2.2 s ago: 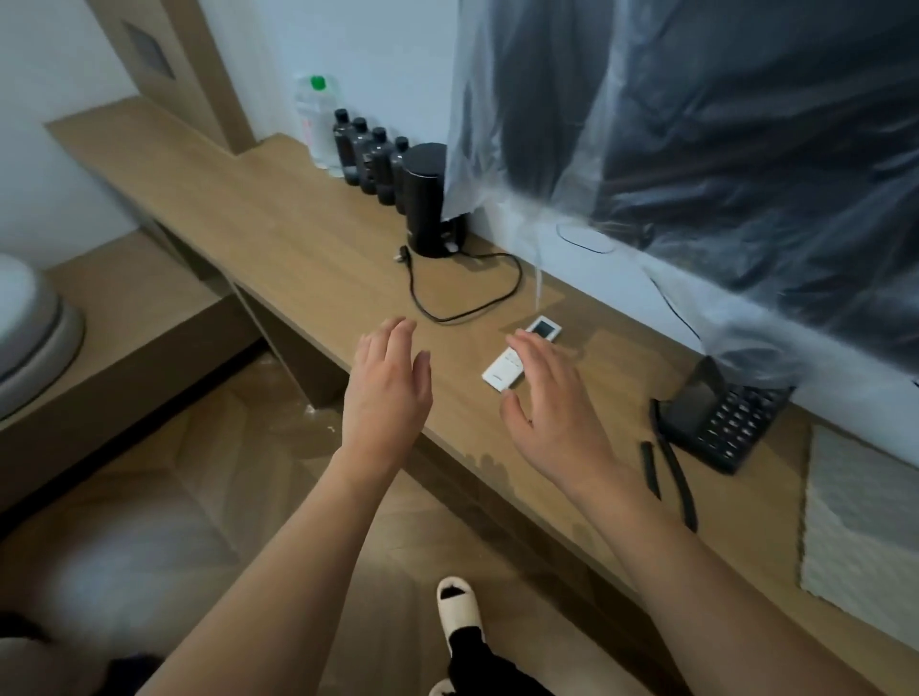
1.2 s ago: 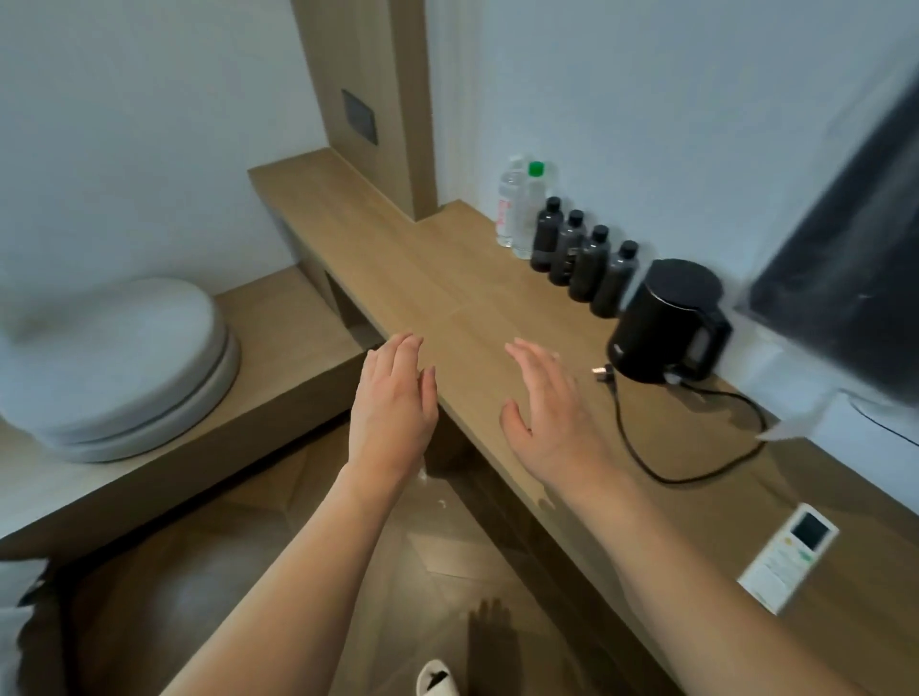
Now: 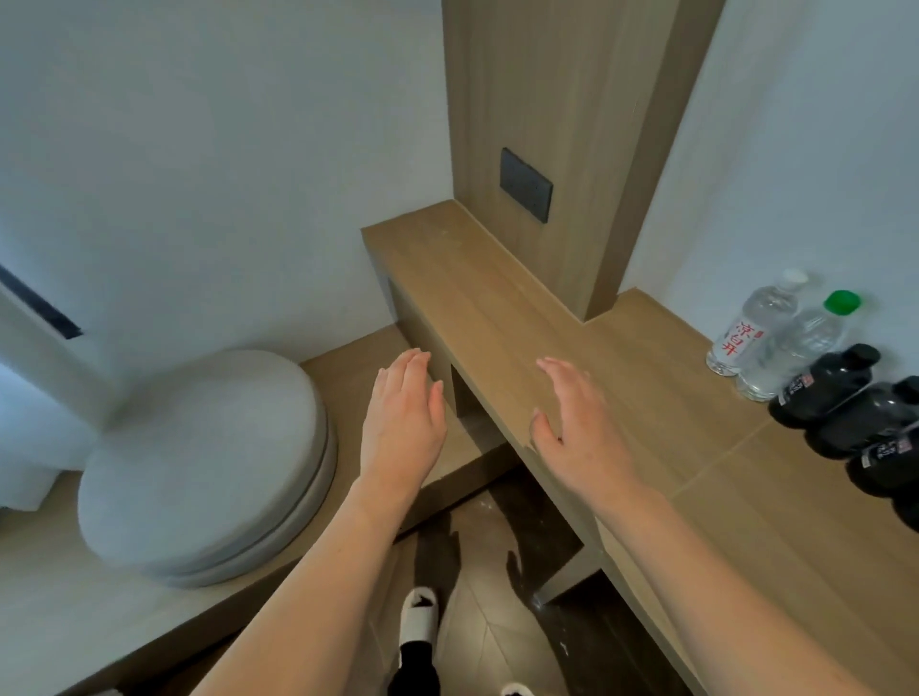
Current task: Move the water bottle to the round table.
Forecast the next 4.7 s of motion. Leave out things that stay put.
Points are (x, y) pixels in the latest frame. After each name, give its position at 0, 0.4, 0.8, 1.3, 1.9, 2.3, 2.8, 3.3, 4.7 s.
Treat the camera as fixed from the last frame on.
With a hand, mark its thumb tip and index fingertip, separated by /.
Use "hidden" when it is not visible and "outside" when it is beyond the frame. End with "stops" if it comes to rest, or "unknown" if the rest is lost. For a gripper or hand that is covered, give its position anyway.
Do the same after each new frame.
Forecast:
clear water bottle with white cap and red lettering: (754, 324) (754, 324) (754, 324) (754, 324) (751, 316) (732, 249) (797, 281) outside hidden
clear water bottle with green cap: (794, 347) (794, 347) (794, 347) (794, 347) (792, 341) (804, 312) (848, 382) outside hidden
left hand: (435, 383)/(423, 355) (480, 298)/(480, 277) (621, 295)/(634, 273) (783, 272)/(787, 258) (774, 290)/(784, 280) (780, 187)/(775, 187) (907, 214)/(882, 225) outside unknown
right hand: (532, 407)/(538, 352) (576, 340)/(596, 298) (733, 356)/(769, 327) (828, 318)/(866, 301) (807, 308)/(818, 303) (887, 246)/(889, 259) outside outside unknown

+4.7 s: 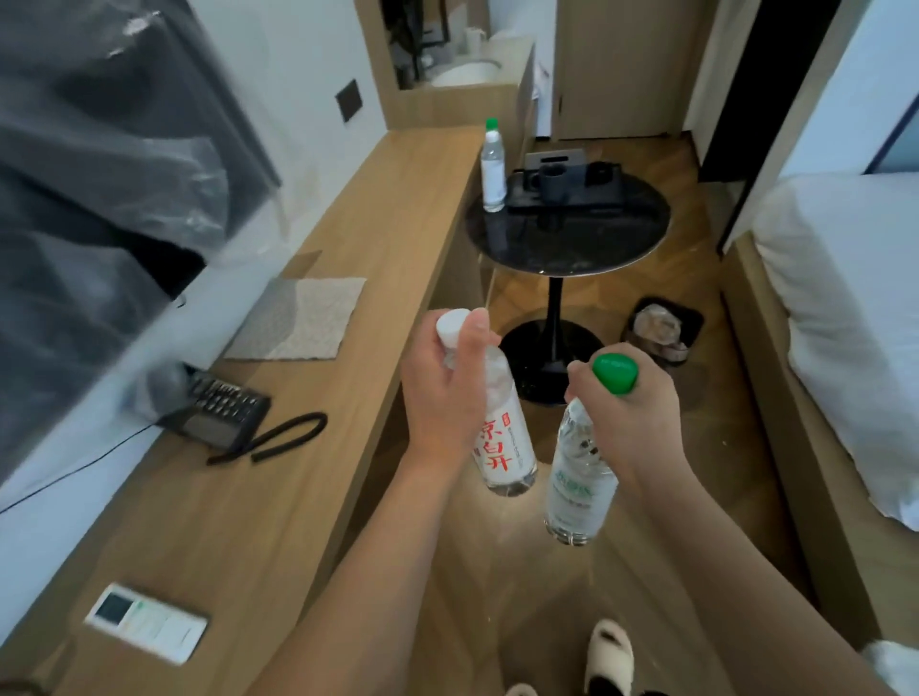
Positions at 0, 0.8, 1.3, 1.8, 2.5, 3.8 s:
clear water bottle with white cap and red lettering: (492, 410) (584, 189) (546, 137) (531, 137) (514, 133) (508, 124)
clear water bottle with green cap: (586, 459) (635, 221) (587, 161) (572, 143) (537, 147) (533, 122)
left hand: (479, 312)/(486, 337) (577, 133)/(566, 159) (542, 94)/(533, 122) (519, 123)/(510, 135) (508, 133)/(500, 141) (448, 166)/(427, 161)
right hand: (574, 363)/(579, 378) (624, 171)/(630, 181) (578, 127)/(584, 133) (561, 131)/(569, 126) (527, 154)/(531, 141) (478, 152)/(464, 133)

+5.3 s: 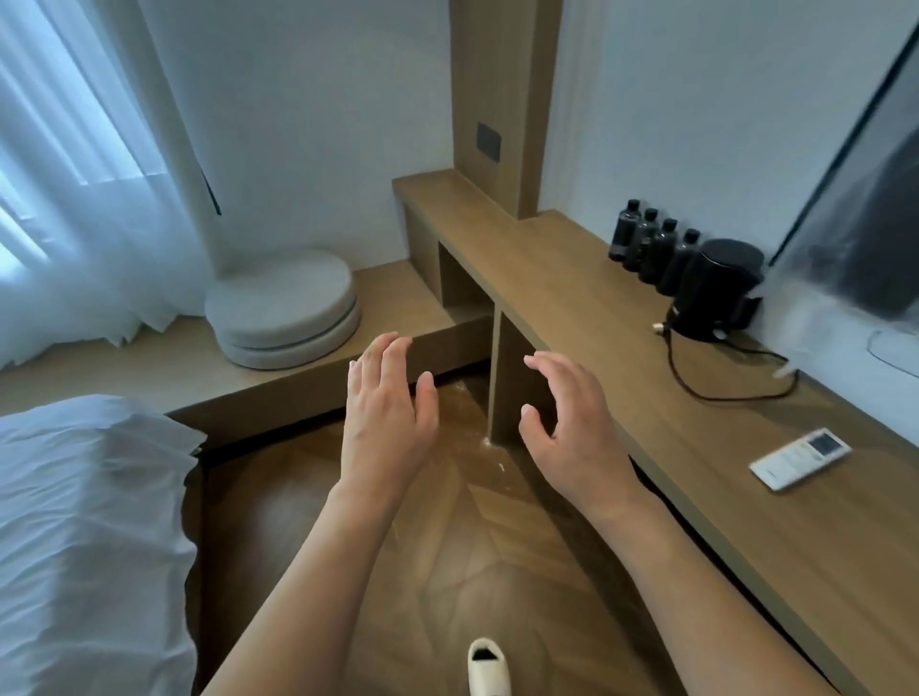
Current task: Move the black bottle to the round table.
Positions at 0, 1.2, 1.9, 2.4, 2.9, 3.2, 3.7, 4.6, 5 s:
black bottle with pink and white label: (625, 231) (625, 231) (625, 231) (625, 231) (625, 231) (625, 231) (626, 234) (586, 124) (583, 162)
dark black bottle with black cap: (642, 241) (642, 241) (642, 241) (642, 241) (642, 241) (642, 241) (637, 243) (601, 154) (594, 178)
left hand: (425, 377)/(408, 344) (310, 167)/(307, 156) (351, 142)/(352, 133) (437, 138)/(447, 130) (532, 160)/(542, 156) (579, 166)/(588, 163) (626, 210)/(633, 209) (599, 79)/(597, 77) (607, 116)/(604, 118)
right hand: (522, 407)/(521, 362) (358, 179)/(359, 161) (384, 144)/(389, 131) (454, 152)/(468, 140) (558, 182)/(574, 172) (615, 194)/(634, 187) (635, 221)/(651, 218) (617, 111)/(621, 112) (612, 130)/(615, 134)

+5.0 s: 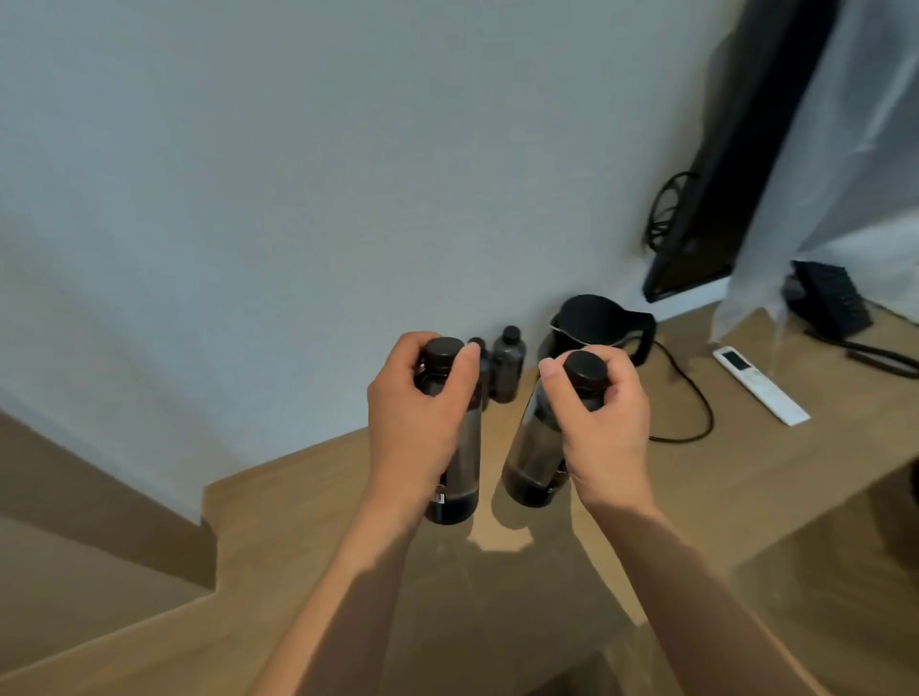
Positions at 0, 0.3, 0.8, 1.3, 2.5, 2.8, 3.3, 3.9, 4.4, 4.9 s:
black bottle with pink and white label: (452, 435) (652, 450) outside outside outside outside outside outside outside outside
dark black bottle with black cap: (546, 435) (781, 485) outside outside outside outside outside outside outside outside
left hand: (470, 345)/(460, 352) (715, 366)/(705, 379) outside outside outside outside outside outside outside outside
right hand: (547, 361)/(562, 361) (804, 407)/(822, 412) outside outside outside outside outside outside outside outside

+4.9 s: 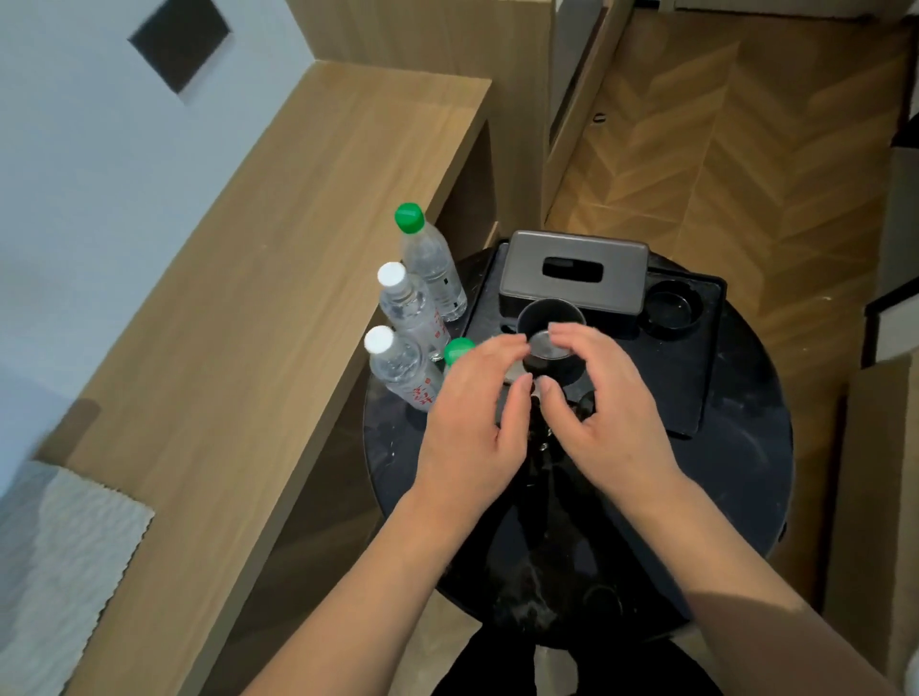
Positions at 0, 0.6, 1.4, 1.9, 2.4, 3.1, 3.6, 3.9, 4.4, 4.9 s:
left hand: (515, 378)/(519, 347) (172, 644)/(142, 612) unknown
right hand: (544, 379)/(546, 338) (273, 567)/(246, 519) unknown

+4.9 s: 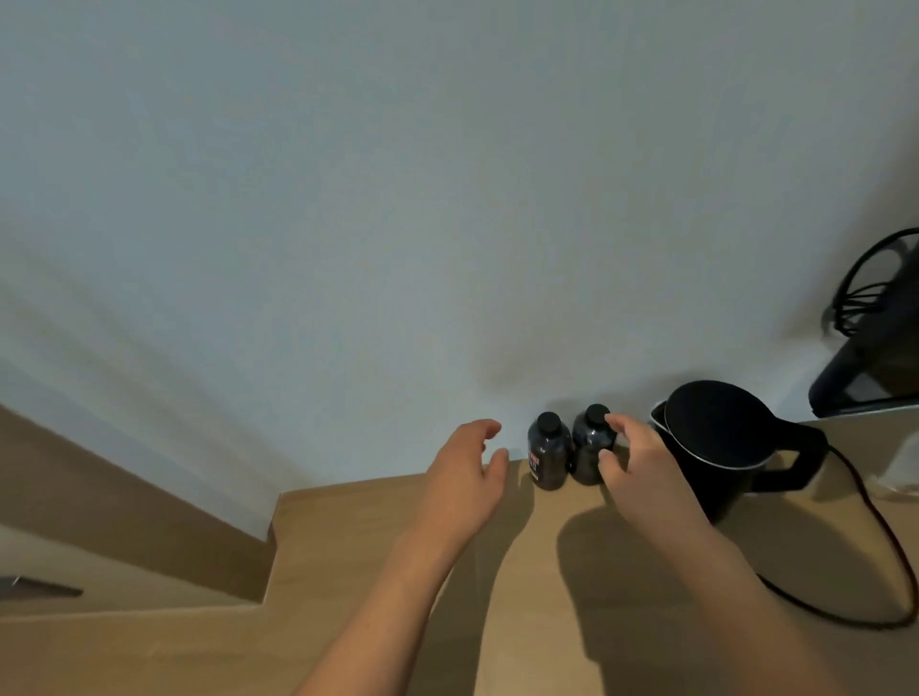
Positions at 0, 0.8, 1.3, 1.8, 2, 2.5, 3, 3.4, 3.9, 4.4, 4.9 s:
black bottle with pink and white label: (547, 451) (547, 450) (504, 467) (691, 670) outside hidden hidden hidden hidden hidden hidden
dark black bottle with black cap: (592, 443) (590, 444) (594, 464) outside outside hidden hidden hidden hidden hidden hidden
left hand: (499, 443)/(495, 414) (547, 438)/(536, 420) (499, 445)/(484, 421) (769, 643)/(740, 647) outside unknown
right hand: (605, 451)/(605, 417) (583, 435)/(588, 420) (601, 439)/(613, 412) outside unknown

